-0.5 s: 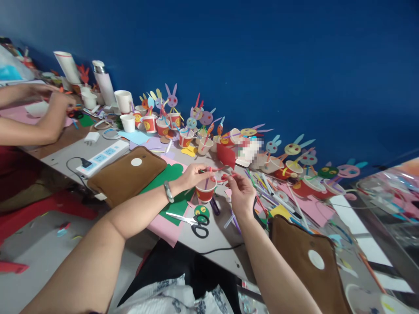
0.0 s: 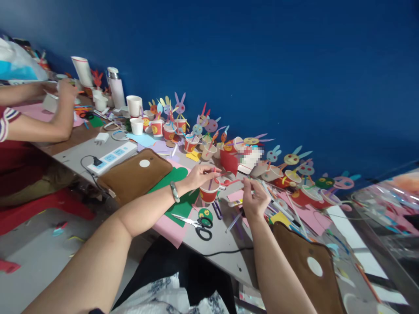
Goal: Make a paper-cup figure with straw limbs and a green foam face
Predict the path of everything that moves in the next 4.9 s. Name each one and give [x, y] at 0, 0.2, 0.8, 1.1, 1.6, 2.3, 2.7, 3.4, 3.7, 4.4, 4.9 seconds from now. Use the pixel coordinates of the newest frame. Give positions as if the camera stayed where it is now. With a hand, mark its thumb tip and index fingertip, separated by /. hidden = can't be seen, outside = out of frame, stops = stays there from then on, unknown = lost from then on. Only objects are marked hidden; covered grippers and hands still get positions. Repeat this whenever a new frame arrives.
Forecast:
red paper cup with straw limbs: [209, 191] [210, 187] [226, 186] [230, 185] [229, 186] [222, 192] [223, 190] [221, 189] [225, 186] [226, 185] [229, 186]
left hand: [222, 174]/[221, 173] [218, 168]/[219, 167] [219, 166]/[223, 169] [221, 176]/[215, 175] [220, 172]/[217, 172] [228, 186]/[225, 185] [228, 181]/[219, 183] [218, 162]/[219, 173] [220, 172]/[214, 178] [218, 176]/[210, 173] [220, 170]/[215, 173]
right hand: [246, 180]/[241, 183] [244, 180]/[245, 179] [218, 189]/[220, 184] [223, 187]/[225, 184] [221, 191]/[222, 185] [214, 199]/[216, 181] [214, 197]/[216, 179] [213, 195]/[214, 182] [217, 191]/[222, 175] [218, 190]/[225, 172] [222, 190]/[228, 173]

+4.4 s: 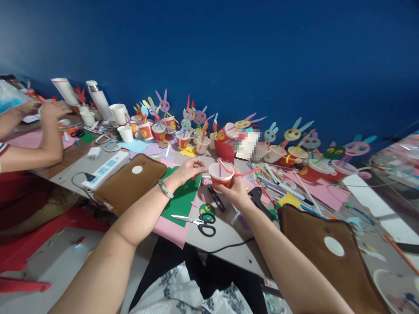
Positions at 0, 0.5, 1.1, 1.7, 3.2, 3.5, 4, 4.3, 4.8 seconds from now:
red paper cup with straw limbs: [221, 176] [224, 177] [222, 178] [221, 179] [218, 180] [219, 181] [216, 186] [212, 189] [210, 191]
short pale pink straw piece: [198, 163] [202, 159] [210, 162] [212, 165] [214, 167] [216, 169] [216, 170] [215, 173] [215, 175]
left hand: [211, 169]/[203, 168] [209, 163]/[207, 166] [212, 165]/[216, 165] [216, 169]/[220, 158] [225, 191]/[221, 173] [226, 193]/[223, 176] [226, 189]/[226, 175] [220, 178]/[223, 176] [220, 179]/[223, 178]
right hand: [213, 183]/[219, 163] [217, 182]/[221, 163] [215, 185]/[222, 163] [212, 184]/[213, 170] [220, 175]/[222, 168] [221, 176]/[223, 174] [222, 176]/[224, 179] [218, 180]/[218, 182] [220, 181]/[220, 182]

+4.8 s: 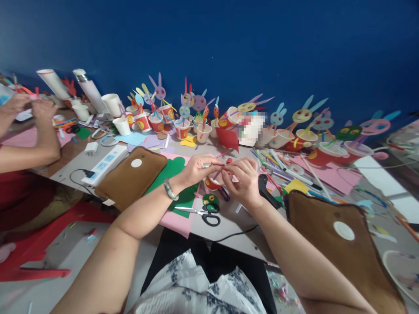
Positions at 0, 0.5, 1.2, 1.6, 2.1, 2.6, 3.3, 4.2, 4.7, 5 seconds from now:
right hand: [223, 171]/[223, 171] [222, 172]/[222, 174] [222, 170]/[223, 173] [224, 171]/[225, 173] [223, 172]/[225, 176] [224, 172]/[227, 178] [225, 172]/[226, 179] [226, 172]/[226, 175] [224, 174]/[224, 180] [225, 172]/[225, 177]

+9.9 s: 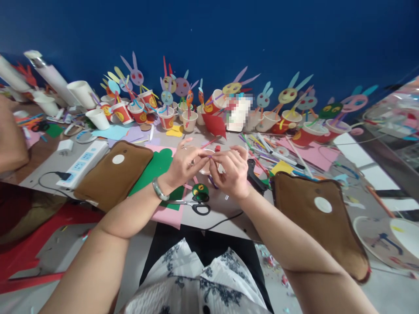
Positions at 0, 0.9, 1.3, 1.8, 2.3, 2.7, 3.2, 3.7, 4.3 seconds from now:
red paper cup with straw limbs: [206, 168] [199, 172] [199, 175] [197, 170] [195, 160] stops
left hand: [209, 159]/[210, 157] [208, 158]/[207, 158] [208, 156]/[207, 156] [211, 160]/[206, 158] [196, 140]/[192, 141] stops
right hand: [211, 161]/[210, 164] [211, 158]/[211, 163] [210, 157]/[213, 162] [211, 158]/[211, 161] [214, 154]/[215, 153] [195, 183]/[199, 178] [192, 188]/[198, 182] [193, 192]/[199, 186] [197, 191]/[198, 186]

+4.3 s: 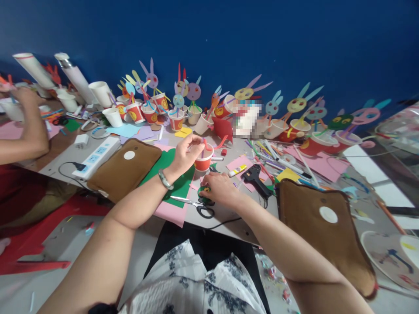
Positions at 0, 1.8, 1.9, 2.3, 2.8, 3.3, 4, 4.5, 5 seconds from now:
red paper cup with straw limbs: [204, 158] [207, 169] [207, 170] [207, 171] [205, 172] [209, 170] stops
yellow and white glue stick: [237, 171] hidden [232, 154] [229, 149] [228, 151] [226, 154] stops
left hand: [205, 143]/[203, 143] [215, 153]/[211, 149] [217, 154]/[212, 152] [219, 159]/[216, 158] [219, 159]/[216, 158] [215, 161]/[218, 159] [216, 161]/[218, 162] [214, 159]/[217, 157] [215, 158]/[216, 158]

